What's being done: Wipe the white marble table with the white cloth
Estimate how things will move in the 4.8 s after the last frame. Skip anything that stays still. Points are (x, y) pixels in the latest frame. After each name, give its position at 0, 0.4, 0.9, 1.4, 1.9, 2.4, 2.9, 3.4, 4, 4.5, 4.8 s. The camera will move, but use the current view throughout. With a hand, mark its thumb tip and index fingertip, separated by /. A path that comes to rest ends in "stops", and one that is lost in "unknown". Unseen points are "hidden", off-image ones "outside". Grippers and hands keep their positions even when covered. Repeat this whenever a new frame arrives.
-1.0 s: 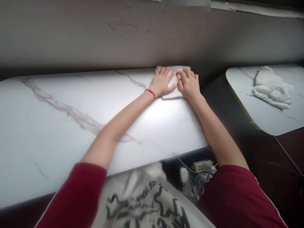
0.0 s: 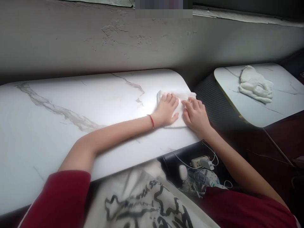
folded white wiping cloth: (178, 110) (175, 121) (152, 97) (136, 83) (136, 83) (136, 83) (135, 87) (131, 118) (89, 131) (63, 100) (64, 93)
left hand: (177, 113)/(177, 98) (174, 125)/(175, 110) (152, 101)/(152, 87) (135, 84)/(135, 74) (137, 84)/(137, 75) (138, 83)/(137, 73) (133, 92)/(132, 79) (126, 122)/(127, 106) (86, 133)/(83, 116) (59, 103)/(56, 89) (60, 94)/(57, 82)
right hand: (184, 110)/(181, 103) (179, 122)/(177, 112) (156, 98)/(154, 88) (137, 82)/(137, 73) (136, 81)/(137, 74) (135, 79)/(137, 73) (138, 87)/(137, 78) (130, 119)/(132, 104) (86, 132)/(84, 112) (60, 101)/(59, 86) (61, 91)/(60, 80)

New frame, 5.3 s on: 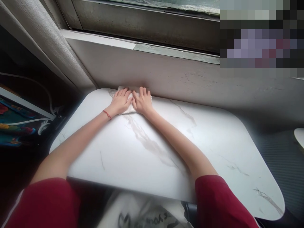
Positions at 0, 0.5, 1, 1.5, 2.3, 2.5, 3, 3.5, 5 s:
folded white wiping cloth: (132, 100) (133, 104) (142, 146) (114, 161) (99, 111) (107, 102) (110, 100) (127, 150) (154, 120)
left hand: (130, 98)/(132, 92) (131, 103)/(131, 95) (140, 147)/(141, 133) (108, 167)/(113, 147) (94, 112)/(95, 103) (103, 102)/(104, 94) (106, 101)/(107, 94) (121, 156)/(125, 137) (152, 125)/(152, 112)
right hand: (133, 99)/(133, 91) (134, 104)/(135, 96) (145, 147)/(146, 133) (113, 172)/(110, 152) (96, 116)/(96, 105) (104, 105)/(104, 96) (108, 104)/(107, 98) (120, 161)/(121, 143) (157, 124)/(153, 114)

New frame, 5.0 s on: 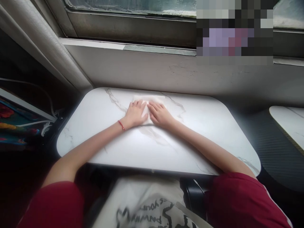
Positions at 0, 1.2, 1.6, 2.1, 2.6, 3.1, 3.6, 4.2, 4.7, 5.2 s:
folded white wiping cloth: (148, 110) (167, 101) (167, 97) (168, 111) (177, 135) (179, 103) (181, 104) (203, 147) (199, 111) (203, 101)
left hand: (146, 114)/(145, 104) (167, 102)/(165, 95) (166, 96)/(164, 92) (169, 114)/(165, 106) (177, 141)/(174, 125) (181, 106)/(178, 98) (184, 107)/(179, 99) (206, 156)/(204, 139) (203, 117)/(199, 104) (209, 104)/(203, 94)
right hand: (150, 114)/(146, 106) (168, 103)/(164, 96) (168, 98)/(165, 93) (171, 114)/(166, 107) (180, 135)/(175, 128) (181, 104)/(177, 98) (187, 105)/(180, 99) (211, 154)/(205, 136) (205, 113)/(201, 105) (209, 99)/(207, 93)

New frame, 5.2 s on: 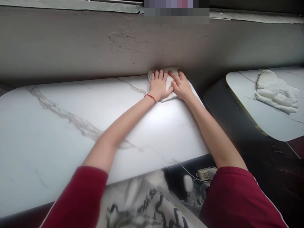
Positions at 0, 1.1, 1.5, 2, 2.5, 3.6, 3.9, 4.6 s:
folded white wiping cloth: (166, 84) (193, 125) (159, 90) (151, 93) (145, 144) (107, 94) (106, 93) (109, 146)
left hand: (171, 87)/(165, 75) (197, 136)/(193, 116) (160, 91)/(157, 81) (151, 97)/(149, 86) (143, 150)/(143, 131) (107, 97)/(101, 84) (106, 95)/(100, 82) (101, 154)/(103, 136)
right hand: (171, 80)/(170, 73) (200, 129)/(200, 116) (164, 91)/(162, 80) (156, 96)/(155, 83) (147, 150)/(148, 129) (108, 96)/(99, 83) (107, 95)/(101, 83) (107, 150)/(100, 133)

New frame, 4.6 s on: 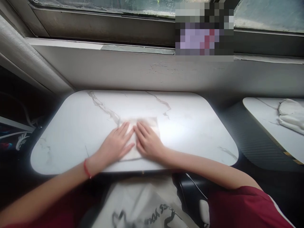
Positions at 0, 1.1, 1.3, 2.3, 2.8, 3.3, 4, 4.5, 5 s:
folded white wiping cloth: (138, 138) (96, 109) (95, 103) (82, 138) (107, 131) (116, 104) (119, 98) (120, 99) (136, 124)
left hand: (132, 143)/(133, 130) (93, 111)/(91, 101) (91, 104)/(90, 96) (79, 140)/(75, 127) (102, 135)/(98, 123) (112, 106)/(109, 98) (115, 100)/(112, 93) (115, 101)/(112, 93) (132, 128)/(130, 116)
right hand: (137, 141)/(132, 127) (94, 112)/(91, 101) (92, 105)/(91, 96) (81, 141)/(76, 127) (103, 137)/(99, 124) (113, 107)/(112, 98) (116, 102)/(114, 93) (118, 103)/(115, 94) (135, 129)/(131, 117)

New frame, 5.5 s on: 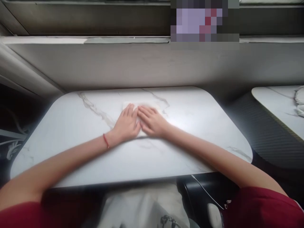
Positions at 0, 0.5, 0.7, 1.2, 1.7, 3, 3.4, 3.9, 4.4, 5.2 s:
folded white wiping cloth: (139, 120) (155, 98) (154, 98) (155, 98) (158, 105) (194, 97) (193, 94) (195, 95) (216, 130) (172, 97)
left hand: (139, 122)/(138, 109) (156, 101)/(154, 91) (156, 100)/(154, 91) (154, 101)/(154, 92) (156, 109)/(155, 98) (196, 102)/(191, 90) (196, 98)/(190, 89) (197, 100)/(191, 90) (220, 139)/(214, 122) (174, 103)/(170, 94)
right hand: (140, 124)/(136, 113) (154, 101)/(150, 94) (154, 101)/(150, 94) (154, 101)/(150, 94) (158, 110)/(154, 101) (197, 98)/(190, 92) (196, 93)/(189, 89) (198, 95)/(191, 92) (221, 135)/(212, 121) (173, 98)/(168, 93)

